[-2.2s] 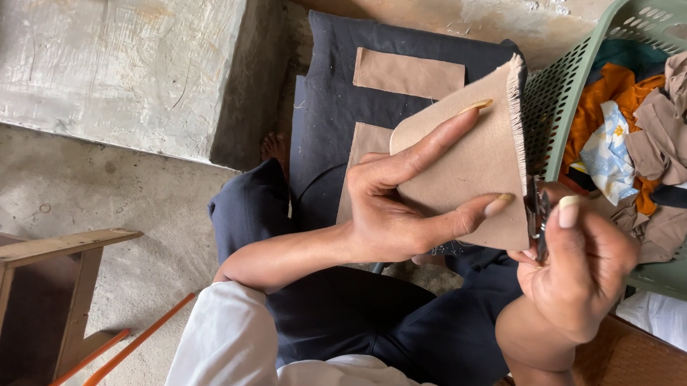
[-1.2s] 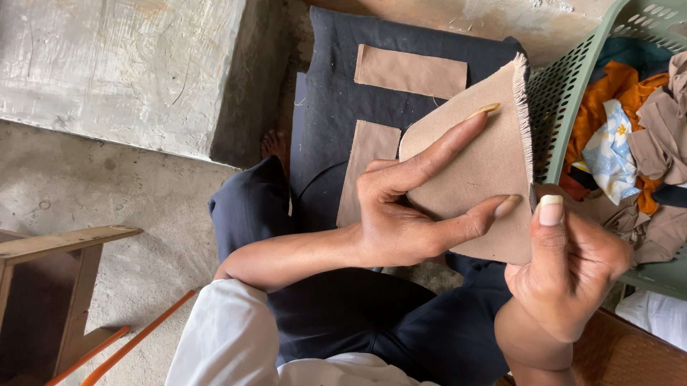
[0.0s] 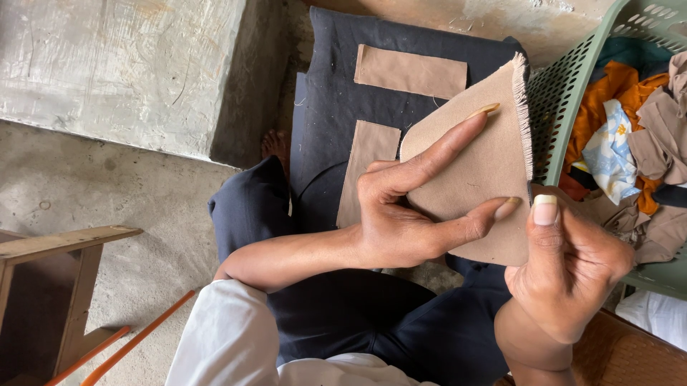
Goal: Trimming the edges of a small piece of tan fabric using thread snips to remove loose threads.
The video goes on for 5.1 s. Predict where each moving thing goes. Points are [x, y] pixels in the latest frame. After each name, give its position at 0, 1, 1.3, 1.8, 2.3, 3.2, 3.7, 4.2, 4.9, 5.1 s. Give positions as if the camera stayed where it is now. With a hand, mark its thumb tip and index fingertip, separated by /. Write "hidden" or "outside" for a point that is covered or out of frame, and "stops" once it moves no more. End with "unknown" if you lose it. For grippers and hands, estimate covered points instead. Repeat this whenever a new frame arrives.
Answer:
tan fabric piece with frayed edge: [476, 166] [476, 167] [476, 168] [479, 169] [475, 177] [477, 140] [475, 137] stops
black metal thread snips: [531, 206] [533, 207] [534, 207] [542, 212] [565, 219] [526, 218] [524, 214] stops
left hand: [506, 209]/[471, 115] [507, 213]/[471, 114] [508, 213]/[471, 116] [508, 213]/[477, 118] [496, 203]/[467, 103] [504, 207]/[467, 98] [502, 202]/[463, 96] [503, 199]/[459, 95] stops
right hand: [547, 198]/[517, 236] [550, 199]/[526, 250] [549, 199]/[517, 229] [566, 201]/[538, 247] [529, 204]/[539, 213] [544, 204]/[517, 241] [539, 199]/[519, 251] stops

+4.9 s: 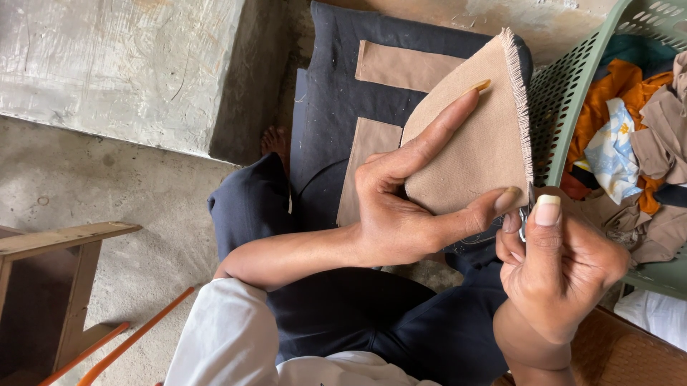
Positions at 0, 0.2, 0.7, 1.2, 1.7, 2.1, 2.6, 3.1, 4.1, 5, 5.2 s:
tan fabric piece with frayed edge: [477, 135] [477, 135] [476, 135] [476, 135] [475, 135] [475, 135] [475, 135] [476, 136] [484, 143] stops
left hand: [510, 199]/[465, 94] [510, 199]/[463, 95] [510, 199]/[465, 94] [506, 199]/[463, 93] [507, 200]/[463, 93] [509, 199]/[461, 94] [507, 200]/[462, 92] [509, 200]/[462, 92] [512, 208]/[472, 102] [515, 211]/[475, 109] [515, 211]/[475, 109]

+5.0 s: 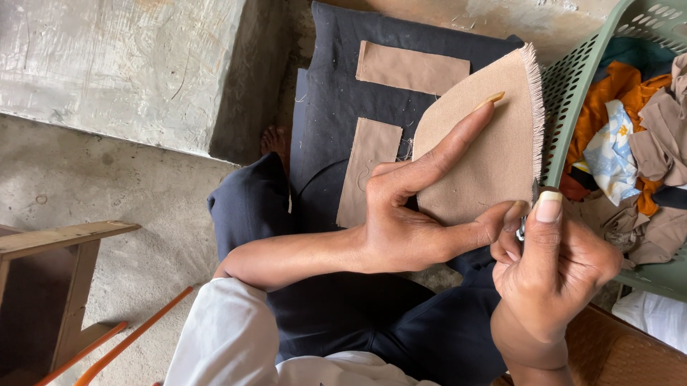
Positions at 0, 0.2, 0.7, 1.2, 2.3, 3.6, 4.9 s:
tan fabric piece with frayed edge: [488, 147] [489, 147] [491, 147] [479, 147] [463, 142] [483, 161] [483, 163]
black metal thread snips: [527, 212] [528, 212] [529, 211] [558, 214] [594, 229] [538, 216] [538, 216]
left hand: [515, 210]/[476, 109] [515, 210]/[476, 109] [516, 212]/[477, 110] [502, 200]/[475, 110] [491, 175]/[446, 74] [516, 213]/[481, 119] [514, 213]/[480, 122]
right hand: [540, 196]/[523, 259] [541, 195]/[524, 258] [541, 195]/[522, 255] [516, 198]/[517, 195] [521, 206]/[551, 186] [555, 200]/[548, 263] [552, 201]/[543, 263]

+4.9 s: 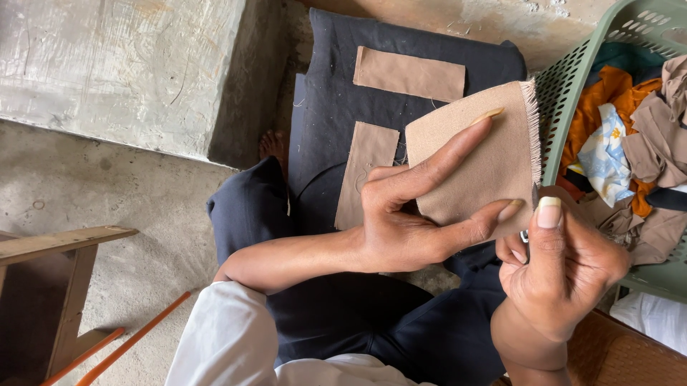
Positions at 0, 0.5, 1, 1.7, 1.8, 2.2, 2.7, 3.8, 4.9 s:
black metal thread snips: [531, 216] [532, 217] [531, 214] [531, 215] [530, 215] [537, 217] [577, 225] [550, 208] [533, 218]
left hand: [508, 212]/[474, 125] [509, 211]/[472, 122] [511, 210]/[473, 122] [510, 210]/[472, 123] [510, 210]/[472, 123] [509, 208]/[473, 123] [498, 207]/[469, 113] [500, 210]/[487, 134] [502, 211]/[487, 135]
right hand: [545, 201]/[537, 262] [545, 204]/[537, 266] [545, 202]/[542, 264] [544, 202]/[537, 260] [543, 201]/[534, 260] [556, 202]/[537, 252] [524, 204]/[528, 214] [573, 197]/[552, 176] [545, 203]/[540, 260]

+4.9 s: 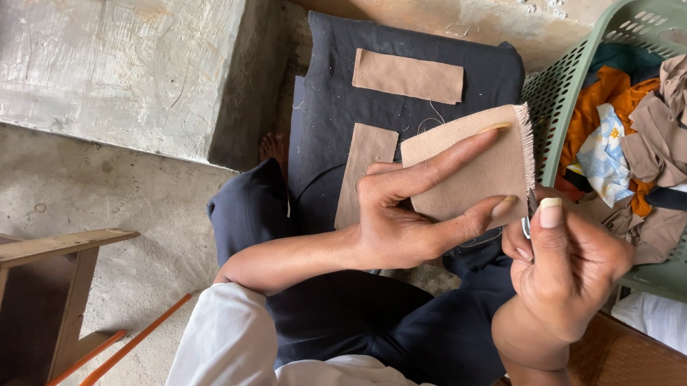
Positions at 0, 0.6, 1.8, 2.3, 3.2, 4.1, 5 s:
black metal thread snips: [530, 217] [535, 211] [587, 209] [530, 216] [529, 215] [527, 213] [527, 208]
right hand: [542, 201]/[538, 258] [538, 217]/[533, 196] [556, 194]/[540, 220] [542, 204]/[536, 259] [543, 202]/[533, 257] [539, 195]/[528, 258] [542, 194]/[526, 260]

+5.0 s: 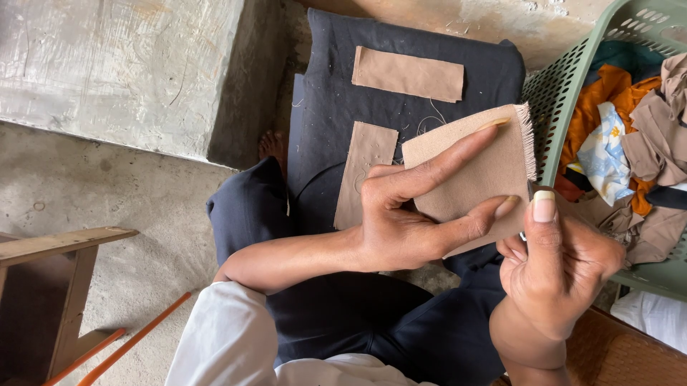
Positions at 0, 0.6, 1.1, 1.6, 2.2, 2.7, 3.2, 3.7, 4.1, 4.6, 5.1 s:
tan fabric piece with frayed edge: [472, 173] [475, 175] [481, 180] [480, 181] [481, 181] [481, 181] [489, 187] [472, 170] stops
black metal thread snips: [528, 209] [534, 214] [536, 205] [535, 203] [536, 201] [543, 207] [573, 211] [563, 199] [560, 201] stops
left hand: [505, 208]/[483, 130] [503, 211]/[483, 134] [503, 219]/[493, 143] [504, 219]/[495, 144] [506, 221]/[495, 143] [508, 219]/[496, 142] [509, 235]/[510, 155] [496, 194]/[495, 130] [499, 202]/[494, 137] [498, 200]/[493, 129] [499, 198]/[491, 129]
right hand: [544, 194]/[527, 261] [547, 201]/[529, 260] [547, 201]/[527, 262] [545, 199]/[527, 262] [547, 196]/[524, 261] [560, 197]/[537, 252] [598, 201]/[568, 239] [581, 190]/[595, 134] [588, 193]/[587, 182] [588, 195]/[593, 190] [586, 199]/[593, 154]

